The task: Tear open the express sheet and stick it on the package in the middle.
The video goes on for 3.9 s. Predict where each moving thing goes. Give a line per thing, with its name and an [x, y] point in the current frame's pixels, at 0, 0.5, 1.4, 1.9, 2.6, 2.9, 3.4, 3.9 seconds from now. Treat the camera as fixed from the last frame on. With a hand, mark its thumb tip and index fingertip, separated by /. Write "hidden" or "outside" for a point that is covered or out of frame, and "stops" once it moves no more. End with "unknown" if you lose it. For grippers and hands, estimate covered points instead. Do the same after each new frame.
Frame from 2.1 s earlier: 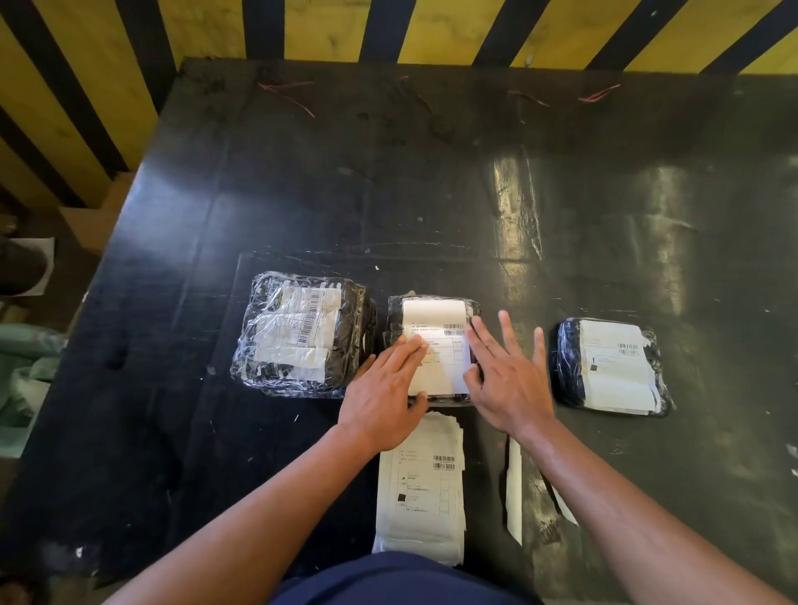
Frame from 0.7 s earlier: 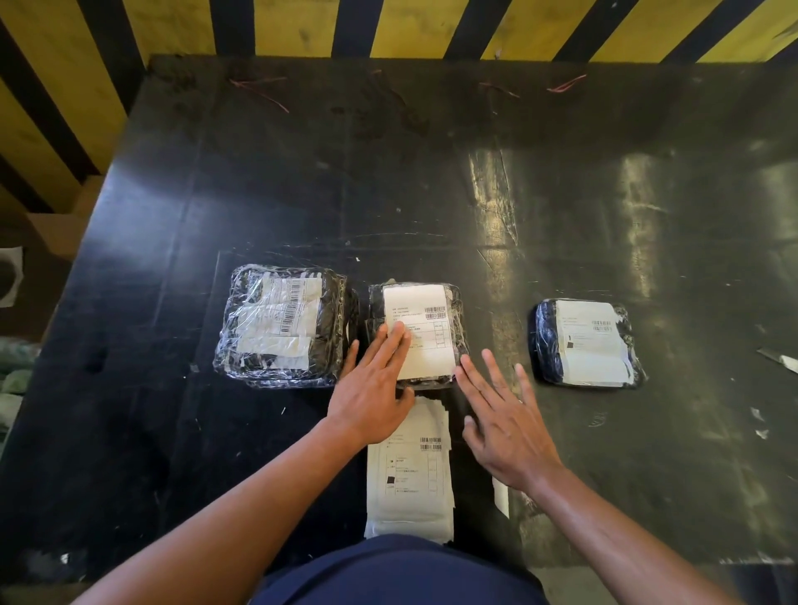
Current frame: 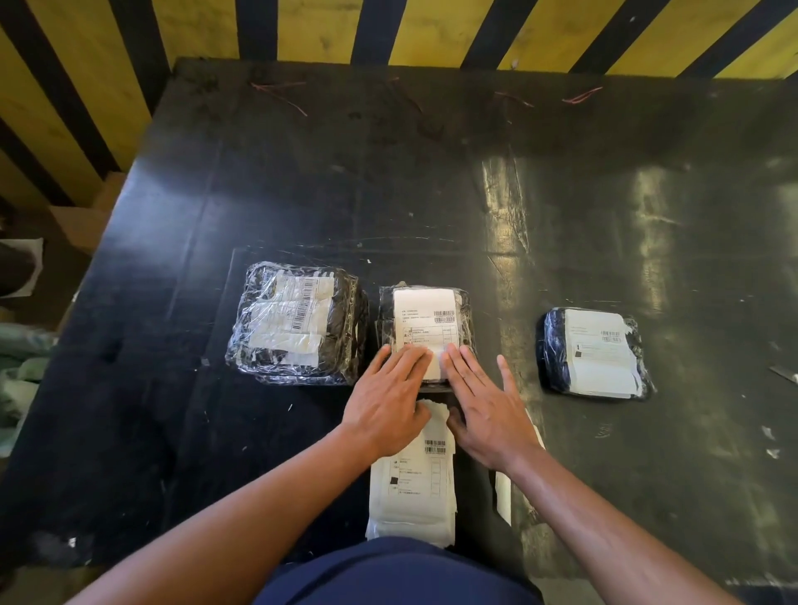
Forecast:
black plastic-wrapped package: [424, 333] [424, 333] [424, 333] [426, 332] [438, 303] [482, 290] [616, 337] [624, 343]
left hand: [427, 399]/[430, 351] [431, 375]/[431, 325] [440, 335]/[434, 291] [408, 347]/[374, 316] [422, 299]/[394, 272] [452, 315]/[434, 271] [582, 364]/[562, 328] [560, 377]/[546, 348]
right hand: [447, 403]/[447, 352] [448, 405]/[449, 350] [447, 405]/[448, 348] [459, 360]/[485, 326] [467, 300]/[472, 322] [506, 315]/[511, 317] [633, 358]/[641, 355] [633, 376]/[660, 358]

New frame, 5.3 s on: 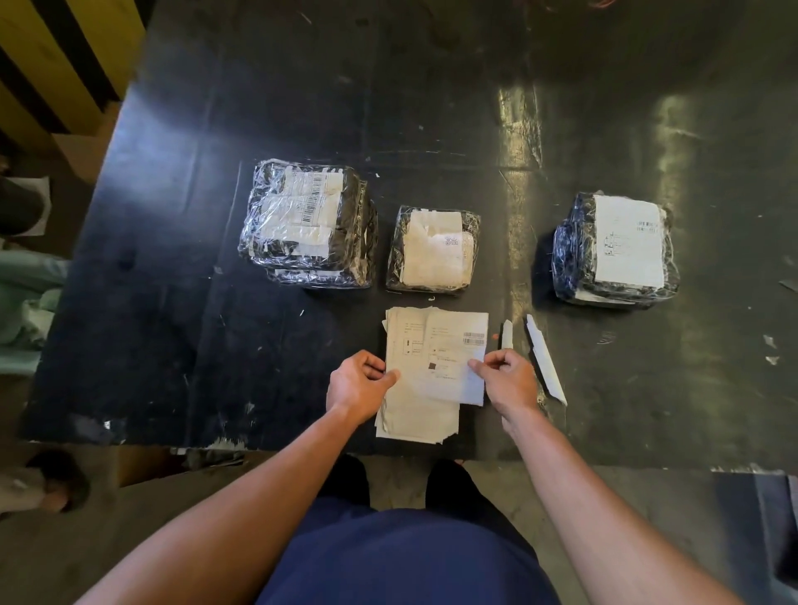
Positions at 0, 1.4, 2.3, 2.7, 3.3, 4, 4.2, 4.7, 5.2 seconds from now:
white shipping label: [454, 357] [416, 274] [470, 337] [433, 288] [403, 280] [416, 316] [428, 318] [442, 320] [452, 326]
label backing paper: hidden hidden hidden [493, 253] [529, 309] [537, 356] [526, 370] [516, 384] [516, 384]
left hand: [396, 369]/[380, 366] [411, 276]/[409, 249] [449, 288]/[454, 293] [382, 274]/[393, 279] [338, 257]/[348, 257] [371, 290]/[385, 292] [382, 295]/[396, 295] [399, 294]/[408, 303] [456, 347]/[451, 336]
right hand: [471, 363]/[481, 365] [491, 298]/[484, 302] [466, 286]/[460, 302] [504, 295]/[493, 304] [589, 320]/[600, 324] [539, 355]/[548, 363] [538, 365]/[538, 368] [482, 293]/[477, 318] [456, 303]/[458, 312]

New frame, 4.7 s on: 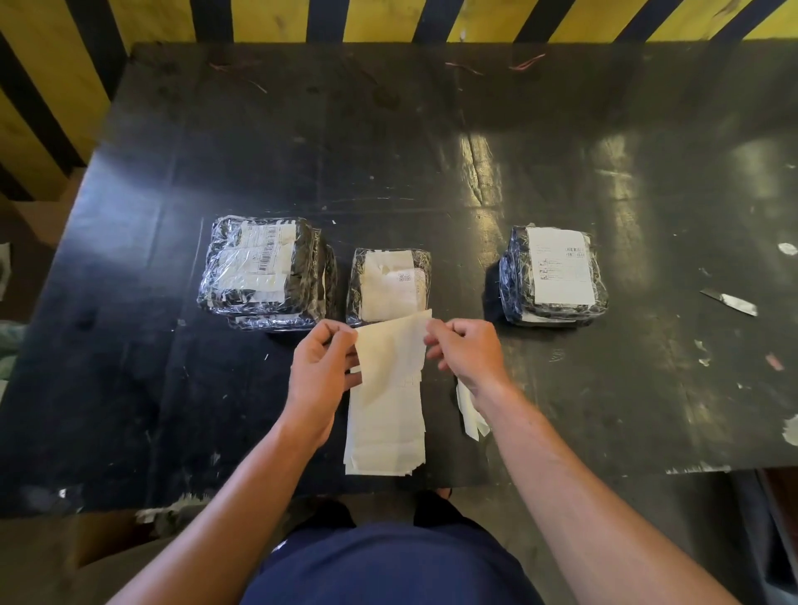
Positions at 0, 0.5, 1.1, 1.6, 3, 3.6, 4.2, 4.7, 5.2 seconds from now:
white shipping label: [391, 351] [401, 356] [387, 307] [395, 303] [390, 285] stops
left hand: [349, 330]/[357, 338] [400, 375]/[399, 365] [363, 332]/[361, 330] [368, 313]/[357, 302] [368, 283]/[360, 273] [382, 299]/[380, 279] [384, 310]/[377, 277] [381, 315]/[376, 277] [380, 320]/[376, 279]
right hand: [428, 322]/[425, 346] [405, 334]/[406, 342] [419, 311]/[424, 313] [425, 300]/[428, 307] [411, 282]/[412, 284] [409, 286]/[423, 275] [397, 272]/[401, 244] [397, 295]/[399, 262] [397, 317]/[395, 282]

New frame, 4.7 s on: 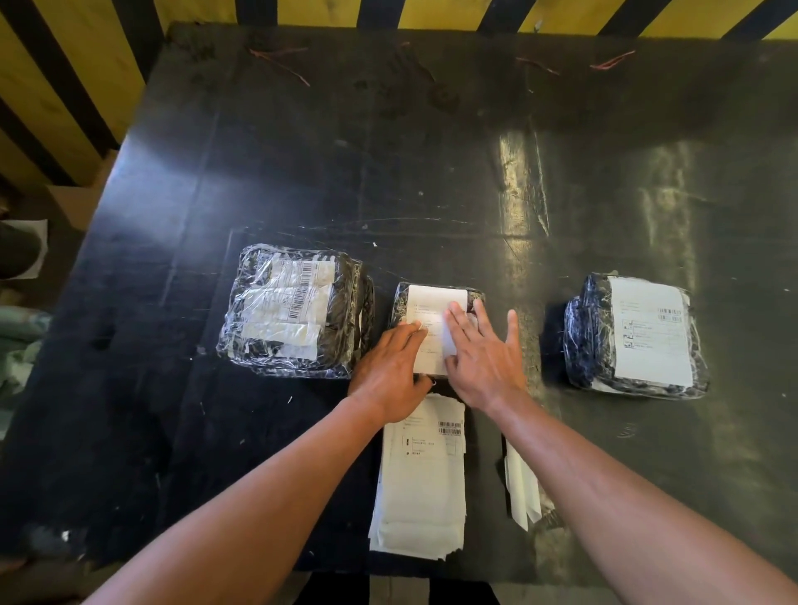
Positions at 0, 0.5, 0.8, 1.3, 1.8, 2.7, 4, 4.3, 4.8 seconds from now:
black plastic-wrapped package: [436, 329] [436, 329] [436, 329] [436, 329] [436, 329] [436, 329] [439, 333] [460, 332] [655, 323]
white shipping label: [435, 329] [435, 329] [435, 329] [435, 329] [435, 329] [435, 329] [434, 332] [456, 331] [648, 320]
left hand: [426, 372]/[422, 323] [423, 377]/[422, 325] [426, 380]/[422, 326] [422, 394]/[432, 338] [419, 409]/[414, 359] [423, 357]/[417, 315] [414, 356]/[382, 320] [435, 358]/[406, 322] [608, 359]/[581, 301]
right hand: [445, 347]/[449, 306] [444, 376]/[444, 331] [448, 384]/[446, 340] [472, 415]/[467, 368] [469, 409]/[466, 364] [469, 411]/[463, 365] [455, 344]/[479, 329] [485, 342]/[508, 324] [697, 341]/[719, 328]

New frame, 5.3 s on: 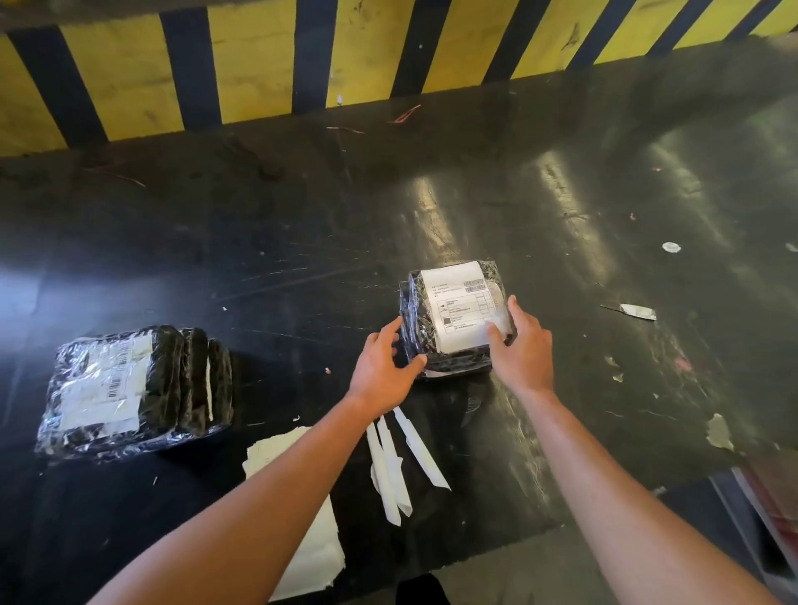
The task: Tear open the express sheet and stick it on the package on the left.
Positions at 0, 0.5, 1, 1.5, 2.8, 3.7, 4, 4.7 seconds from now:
white shipping label: [297, 496] [297, 496] [305, 494] [328, 469] [201, 492] [181, 510] [188, 496] [237, 506]
left hand: [423, 357]/[397, 313] [250, 491]/[238, 471] [259, 517]/[246, 512] [261, 520]/[244, 515] [148, 502]/[148, 479] [129, 517]/[159, 475] [158, 496]/[152, 445] [151, 489]/[160, 488]
right hand: [490, 326]/[510, 300] [360, 453]/[359, 443] [305, 494]/[326, 493] [340, 480]/[341, 481] [233, 439]/[221, 454] [194, 469]/[176, 491] [166, 496]/[162, 505] [169, 488]/[170, 496]

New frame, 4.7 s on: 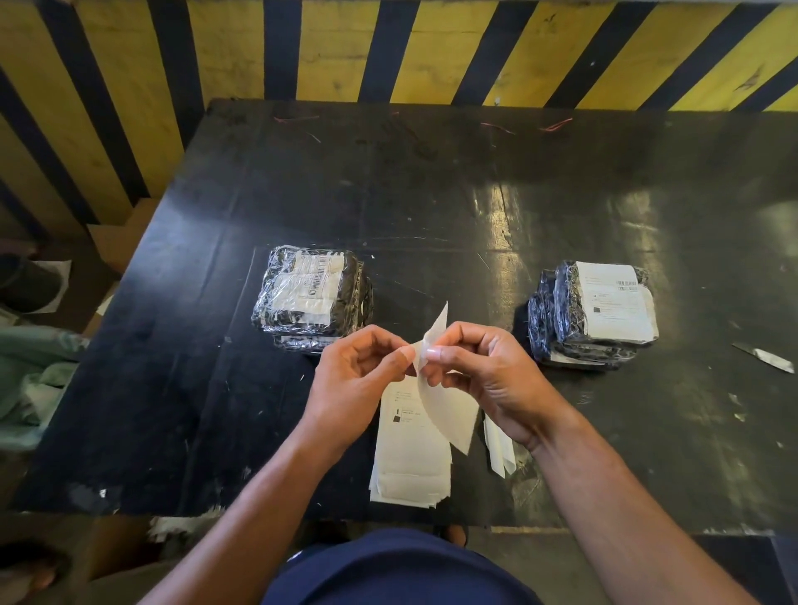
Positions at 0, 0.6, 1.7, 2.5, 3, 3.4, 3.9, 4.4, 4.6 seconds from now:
white shipping label: [445, 389] [386, 335] [411, 366] [419, 373] [397, 365] [376, 353] [318, 322] [299, 280] [300, 279]
label backing paper: hidden [453, 345] [512, 395] [521, 404] stops
left hand: [408, 350]/[410, 353] [335, 335]/[340, 340] [372, 352]/[379, 357] [381, 358]/[387, 360] [345, 346]/[372, 358] [338, 356]/[341, 357] [288, 316]/[280, 314] [272, 269]/[267, 275] [273, 268]/[269, 274]
right hand: [427, 351]/[428, 357] [493, 358]/[491, 356] [521, 406]/[530, 409] [417, 403]/[436, 395] [420, 369]/[422, 374] [403, 353]/[407, 357] [348, 318]/[350, 322] [325, 277]/[327, 279] [322, 275]/[322, 280]

